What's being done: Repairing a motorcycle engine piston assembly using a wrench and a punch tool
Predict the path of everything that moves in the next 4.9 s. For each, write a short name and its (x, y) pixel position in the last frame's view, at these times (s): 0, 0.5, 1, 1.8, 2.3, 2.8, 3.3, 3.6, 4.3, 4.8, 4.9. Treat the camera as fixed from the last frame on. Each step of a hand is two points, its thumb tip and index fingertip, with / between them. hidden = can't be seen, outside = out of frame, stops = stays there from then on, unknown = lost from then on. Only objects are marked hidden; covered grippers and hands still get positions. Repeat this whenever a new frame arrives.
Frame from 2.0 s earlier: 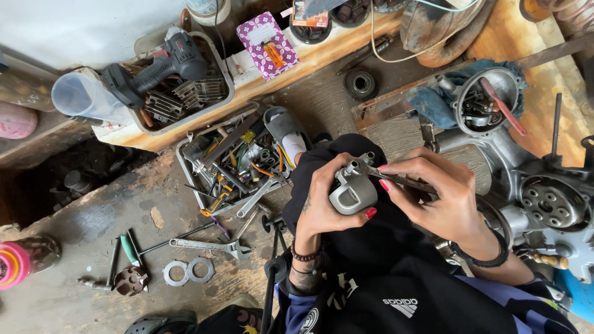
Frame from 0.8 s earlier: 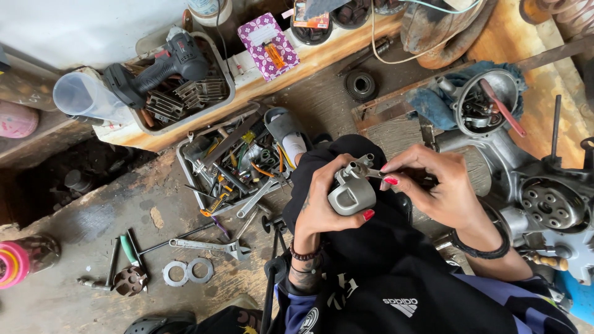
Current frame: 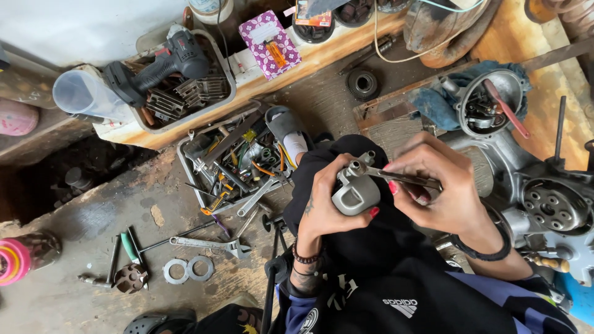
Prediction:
gray metal engine part: (355, 189) (365, 187) (365, 201) (351, 193) (359, 218) (353, 195) (350, 189) (349, 185) (351, 186) stops
silver combination wrench: (397, 177) (351, 221) (358, 141) (409, 181) (353, 210) (432, 158) (394, 190) (391, 178) (403, 182) (397, 189) (398, 189)
left hand: (372, 212)/(361, 172) (369, 194)/(367, 178) (381, 224)/(369, 185) (370, 213)/(355, 173) (383, 224)/(372, 203) (375, 214)/(360, 178) (367, 205)/(348, 173) (375, 204)/(349, 160) (378, 204)/(362, 171) (378, 207)/(363, 176) (379, 208)/(364, 177)
right hand: (388, 181)/(387, 173) (366, 247)/(343, 232) (341, 137)/(351, 134) (401, 189)/(416, 172) (347, 220)/(339, 201) (475, 163)/(455, 162) (413, 187)/(399, 174) (416, 183)/(390, 168) (409, 181)/(404, 180) (413, 185)/(402, 185) (413, 182)/(401, 184)

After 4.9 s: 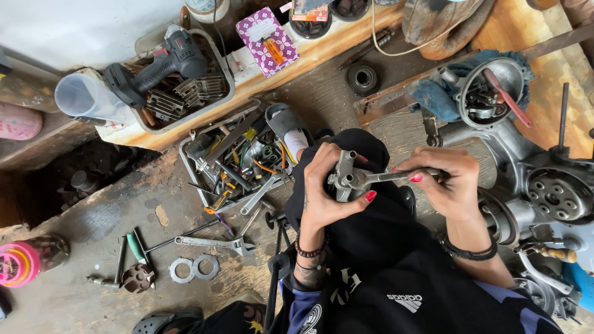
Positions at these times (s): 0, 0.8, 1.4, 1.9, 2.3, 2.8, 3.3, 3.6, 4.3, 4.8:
gray metal engine part: (349, 177) (350, 180) (351, 182) (350, 176) (360, 178) (360, 186) (347, 177) (349, 176) stops
silver combination wrench: (395, 176) (392, 175) (392, 179) (393, 202) (358, 227) (335, 147) (393, 173) (386, 213) (354, 127) (404, 145)
left hand: (376, 195)/(360, 165) (377, 200)/(367, 164) (376, 202)/(369, 168) (376, 193)/(366, 167) (385, 193)/(372, 170) (380, 202)/(368, 161) (373, 197)/(358, 170) (375, 197)/(356, 171) (375, 195)/(350, 178) (375, 194)/(345, 180)
right hand: (410, 168)/(398, 171) (387, 181)/(391, 171) (381, 182)/(386, 176) (397, 218)/(384, 210) (368, 256)/(349, 231) (325, 155)/(331, 155) (394, 170)/(409, 175) (374, 227)/(370, 217) (339, 128)/(348, 127) (405, 129)/(413, 130)

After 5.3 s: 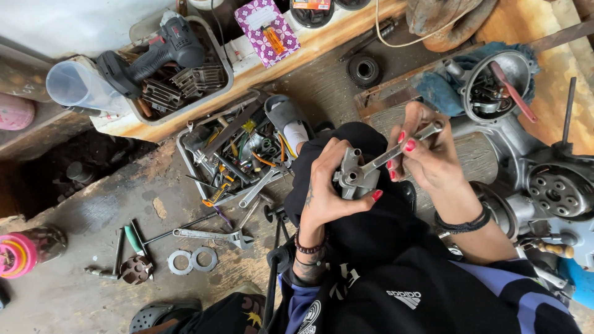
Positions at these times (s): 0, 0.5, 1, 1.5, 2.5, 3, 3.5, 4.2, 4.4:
gray metal engine part: (355, 175) (355, 171) (355, 191) (350, 172) (348, 175) (350, 173) (352, 178) (353, 184) (353, 186)
silver combination wrench: (394, 151) (395, 209) (321, 169) (398, 110) (383, 152) (373, 226) (414, 154) (392, 153) (391, 155)
left hand: (378, 194)/(358, 170) (377, 192)/(355, 167) (380, 182)/(358, 173) (373, 186)/(345, 172) (374, 193)/(352, 169) (373, 196)/(350, 169) (376, 199)/(353, 174) (377, 204)/(355, 180) (379, 204)/(356, 181)
right hand: (406, 144)/(404, 143) (380, 223)/(379, 213) (324, 182)/(331, 173) (385, 109)/(386, 110) (388, 151)/(377, 153) (354, 228)/(366, 215) (433, 147)/(413, 155) (397, 142)/(382, 155) (394, 146)/(380, 158)

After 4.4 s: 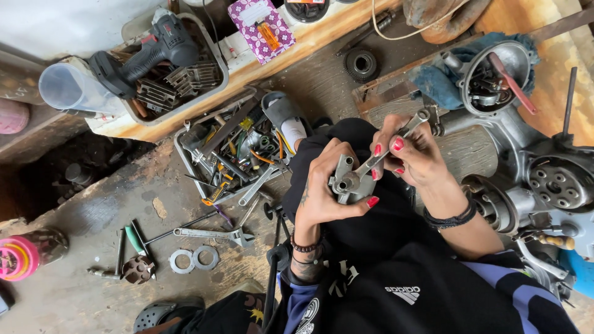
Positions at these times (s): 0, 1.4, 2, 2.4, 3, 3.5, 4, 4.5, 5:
gray metal engine part: (350, 182) (352, 170) (351, 170) (351, 170) (345, 170) (346, 167) (352, 192) (348, 171) (346, 165)
silver combination wrench: (388, 149) (393, 117) (386, 132) (382, 130) (382, 146) (355, 220) (292, 162) (379, 136) (341, 208)
left hand: (377, 200)/(353, 176) (377, 183)/(349, 167) (376, 189)/(351, 164) (376, 188)/(351, 164) (374, 188)/(350, 166) (372, 187)/(348, 164) (378, 190)/(352, 143) (375, 184)/(346, 170) (368, 188)/(349, 163)
right hand: (391, 140)/(377, 153) (381, 122)/(368, 127) (408, 99)/(382, 128) (401, 96)/(379, 127) (405, 133)/(379, 143) (342, 235)/(343, 220) (298, 180)/(315, 165) (366, 133)/(370, 146) (339, 199)/(326, 197)

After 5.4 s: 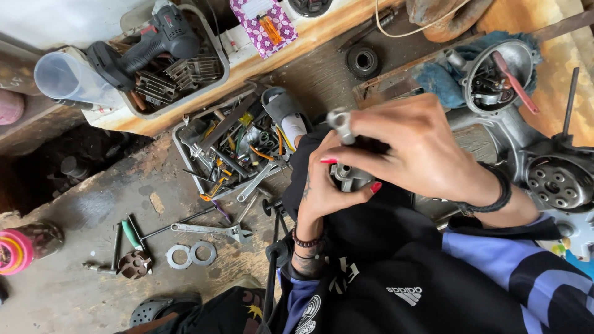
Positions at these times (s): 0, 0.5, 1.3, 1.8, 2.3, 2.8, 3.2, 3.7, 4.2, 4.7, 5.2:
gray metal engine part: (352, 176) (353, 170) (352, 169) (352, 169) (353, 168) (354, 168) (351, 170) (348, 166) (349, 161) (349, 170) (346, 169)
silver combination wrench: (344, 137) (362, 99) (353, 114) (351, 118) (351, 120) (354, 119) (365, 122) (380, 201) (309, 212) (357, 124) (424, 127)
left hand: (375, 178)/(360, 132) (378, 181)/(351, 164) (377, 182)/(363, 149) (377, 183)/(366, 146) (383, 188)/(356, 162) (383, 186)/(355, 161) (378, 189)/(352, 165) (374, 186)/(351, 161) (376, 193)/(352, 159) (373, 190)/(357, 162) (373, 190)/(349, 164)
right hand: (328, 160)/(339, 135) (345, 92)/(341, 115) (334, 96)/(345, 117) (330, 99)/(343, 117) (333, 94)/(338, 113) (338, 91)/(341, 112) (356, 99)/(355, 121) (369, 205)/(370, 206) (321, 213)/(312, 203) (332, 137)/(345, 136) (438, 135)/(418, 132)

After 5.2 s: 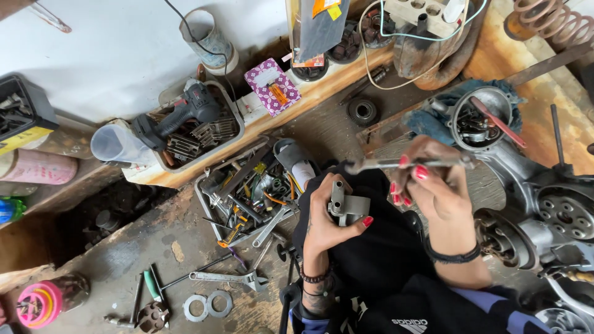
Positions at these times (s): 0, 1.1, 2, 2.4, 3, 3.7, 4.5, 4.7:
silver combination wrench: (407, 163) (404, 189) (401, 187) (403, 184) (386, 190) (379, 192) (356, 253) (395, 232)
right hand: (419, 169)/(403, 168) (418, 179)/(403, 177) (431, 181)/(414, 180) (429, 173)/(420, 180) (414, 180)/(400, 184) (405, 179)/(391, 184) (346, 273)/(353, 263) (398, 256)/(426, 245)

